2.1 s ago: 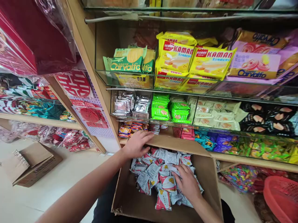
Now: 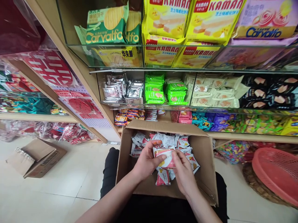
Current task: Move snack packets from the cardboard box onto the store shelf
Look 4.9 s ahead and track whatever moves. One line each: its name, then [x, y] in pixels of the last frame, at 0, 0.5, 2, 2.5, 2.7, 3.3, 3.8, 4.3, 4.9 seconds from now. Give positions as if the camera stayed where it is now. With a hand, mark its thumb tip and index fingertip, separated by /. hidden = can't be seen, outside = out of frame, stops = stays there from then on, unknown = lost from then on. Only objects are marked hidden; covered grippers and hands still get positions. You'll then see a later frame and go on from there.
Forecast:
white and red snack packet: hidden hidden hidden hidden hidden hidden [165, 166] [168, 166] [165, 160]
left hand: [167, 156]/[161, 144] [166, 157]/[160, 147] [140, 131]/[141, 128] [139, 132]/[140, 128] [140, 131]/[140, 128] [142, 131]/[141, 127] [141, 131]/[141, 124] [168, 155]/[170, 154] [160, 145]/[154, 156]

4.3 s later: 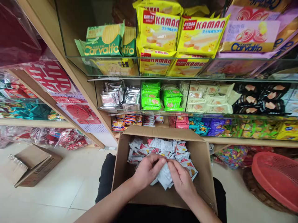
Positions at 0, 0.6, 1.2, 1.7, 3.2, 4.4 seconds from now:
white and red snack packet: [164, 173] [162, 167] [160, 165] [161, 165] [161, 174] [158, 173]
left hand: [165, 162]/[167, 161] [156, 152]/[151, 163] [153, 152]/[149, 161] [153, 151]/[150, 162] [163, 166]/[163, 166] [154, 158]/[152, 164]
right hand: [170, 165]/[165, 163] [171, 157]/[167, 162] [171, 156]/[169, 164] [171, 156]/[169, 164] [167, 159]/[169, 166] [157, 170]/[157, 167]

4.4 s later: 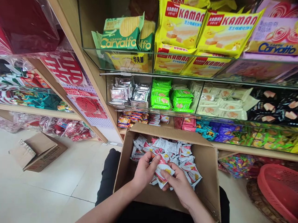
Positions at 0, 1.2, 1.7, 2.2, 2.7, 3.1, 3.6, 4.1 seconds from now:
white and red snack packet: hidden hidden hidden hidden hidden [153, 157] [165, 158] [165, 162]
left hand: [159, 157]/[157, 163] [149, 133]/[140, 133] [149, 133]/[139, 134] [149, 133]/[138, 134] [149, 134]/[139, 134] [148, 134]/[140, 132] [158, 159]/[158, 152] [156, 157]/[156, 147]

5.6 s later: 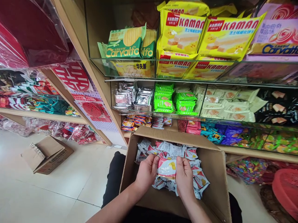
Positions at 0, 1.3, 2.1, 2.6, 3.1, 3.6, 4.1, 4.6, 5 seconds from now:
white and red snack packet: [167, 168] [165, 167] [173, 126] hidden hidden hidden hidden hidden hidden
left hand: [158, 158]/[157, 167] [159, 158]/[159, 164] [152, 140]/[151, 137] [152, 139]/[147, 137] [152, 139]/[147, 137] [153, 140]/[149, 137] [153, 141]/[148, 137] [169, 157]/[167, 164] [167, 157]/[161, 169]
right hand: [178, 158]/[176, 165] [171, 165]/[171, 160] [174, 126]/[173, 125] unknown

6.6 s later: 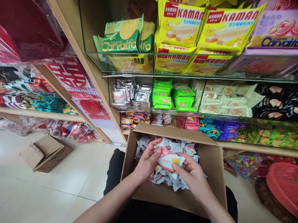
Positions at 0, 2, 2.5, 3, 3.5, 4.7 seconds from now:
white and red snack packet: hidden hidden hidden [149, 161] [167, 158] [171, 164]
left hand: [162, 150]/[162, 140] [150, 136]/[142, 133] [150, 136]/[143, 133] [148, 136]/[146, 129] [163, 150]/[164, 158] [163, 154]/[164, 165]
right hand: [174, 163]/[175, 155] [162, 124]/[164, 121] [150, 182]/[142, 165] [153, 163]/[149, 159] [175, 152]/[174, 157] [183, 157]/[178, 156]

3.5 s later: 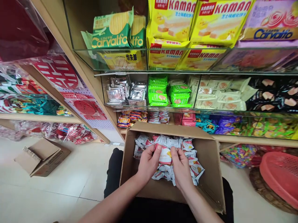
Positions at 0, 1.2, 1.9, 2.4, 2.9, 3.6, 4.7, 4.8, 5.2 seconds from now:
white and red snack packet: [164, 155] [169, 161] [169, 123] [162, 122] [162, 121] [163, 121] hidden hidden hidden
white and red snack packet: hidden hidden hidden hidden hidden [175, 175] [171, 160] [172, 161] [169, 166]
left hand: [161, 148]/[161, 156] [160, 151]/[162, 163] [150, 136]/[147, 131] [150, 133]/[145, 132] [152, 133]/[146, 131] [153, 138]/[146, 133] [165, 149]/[165, 160] [165, 150]/[163, 162] [160, 151]/[160, 163]
right hand: [172, 149]/[172, 154] [181, 153]/[175, 152] [172, 124]/[169, 121] [164, 122]/[165, 120] [163, 120]/[164, 117] [183, 178]/[172, 165] [183, 151]/[176, 156] [184, 152]/[177, 158] [181, 155]/[175, 162]

